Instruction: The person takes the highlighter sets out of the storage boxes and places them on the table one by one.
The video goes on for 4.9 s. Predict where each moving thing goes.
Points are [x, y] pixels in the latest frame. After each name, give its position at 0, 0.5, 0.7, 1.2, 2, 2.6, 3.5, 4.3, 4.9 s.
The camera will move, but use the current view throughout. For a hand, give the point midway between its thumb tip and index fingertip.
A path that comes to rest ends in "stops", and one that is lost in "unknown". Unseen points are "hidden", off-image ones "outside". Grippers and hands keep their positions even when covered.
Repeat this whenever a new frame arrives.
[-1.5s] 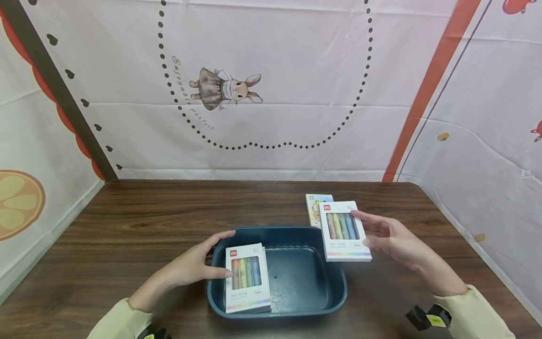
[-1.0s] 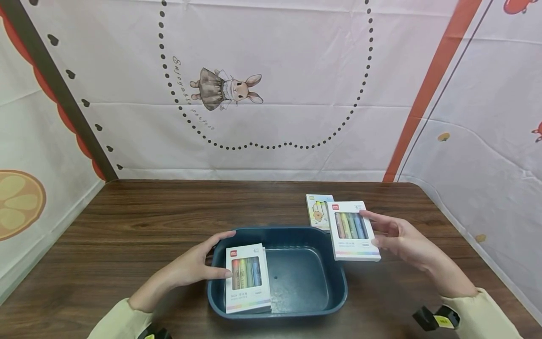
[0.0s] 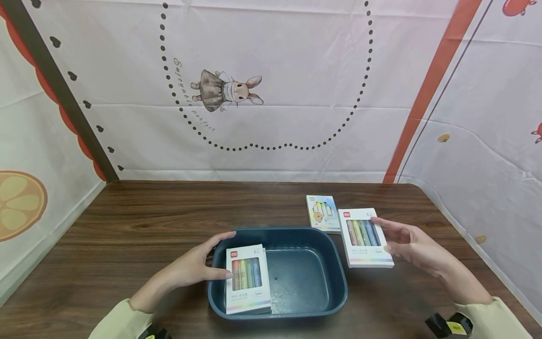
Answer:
white highlighter set box: [365, 237] [366, 243] [364, 245] [362, 250] [359, 257] [360, 258] stops
right hand: [374, 234] [374, 239] [371, 240] [370, 246] [367, 252] [367, 254] [368, 259] [373, 255] [365, 243]

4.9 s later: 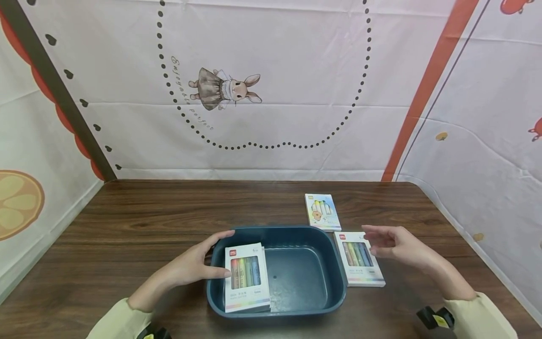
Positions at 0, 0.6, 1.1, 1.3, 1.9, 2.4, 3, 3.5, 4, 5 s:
right hand: [363, 241] [345, 233] [332, 229] [325, 229] [304, 233] [292, 238] [279, 254] [272, 261] [262, 269] [257, 275]

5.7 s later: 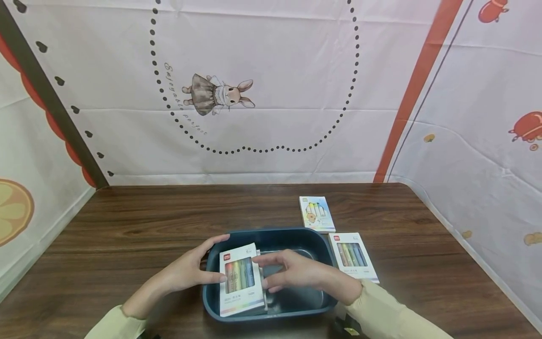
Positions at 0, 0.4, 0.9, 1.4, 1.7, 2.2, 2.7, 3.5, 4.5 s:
white highlighter set box: [240, 279] [239, 277] [238, 276] [239, 276] [248, 274] [259, 271] [266, 262] [276, 247] [295, 223]
right hand: [253, 273] [248, 280] [247, 276] [251, 273] [256, 268] [264, 266] [275, 257] [287, 242] [307, 221]

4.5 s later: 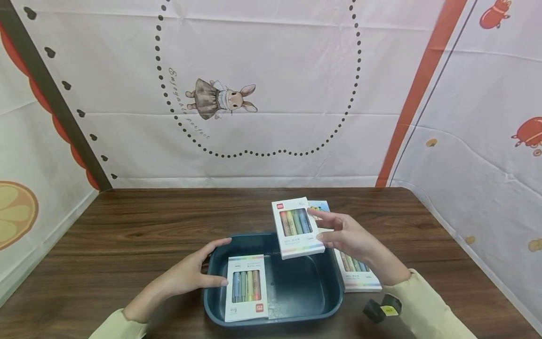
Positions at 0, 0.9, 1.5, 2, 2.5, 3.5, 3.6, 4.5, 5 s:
white highlighter set box: [297, 227] [315, 215] [325, 209] [331, 207] [337, 203] [353, 199] [355, 199] [362, 200] [361, 202]
right hand: [309, 224] [325, 213] [335, 209] [342, 206] [349, 204] [365, 199] [367, 199] [374, 200] [373, 203]

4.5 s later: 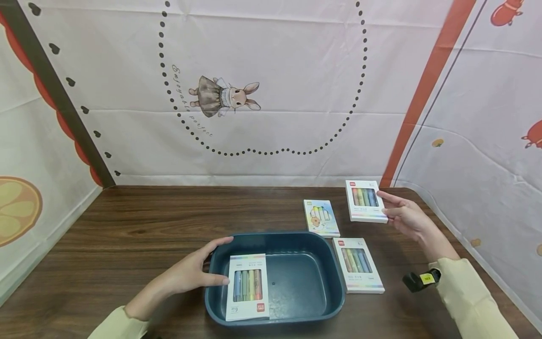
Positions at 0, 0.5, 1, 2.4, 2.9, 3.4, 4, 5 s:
white highlighter set box: [366, 201] [363, 203] [362, 206] [361, 215] [361, 217] stops
right hand: [378, 201] [377, 204] [375, 207] [373, 215] [373, 217] [375, 220] [378, 215] [365, 205]

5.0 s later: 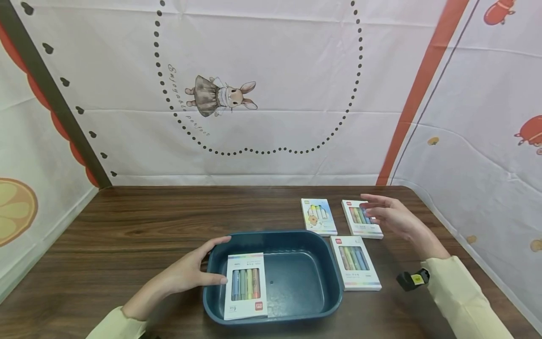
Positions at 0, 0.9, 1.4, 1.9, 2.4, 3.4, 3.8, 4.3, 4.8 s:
right hand: [361, 203] [335, 205] [322, 216] [302, 234] [288, 246] [271, 264] [264, 271] [258, 275] [255, 278]

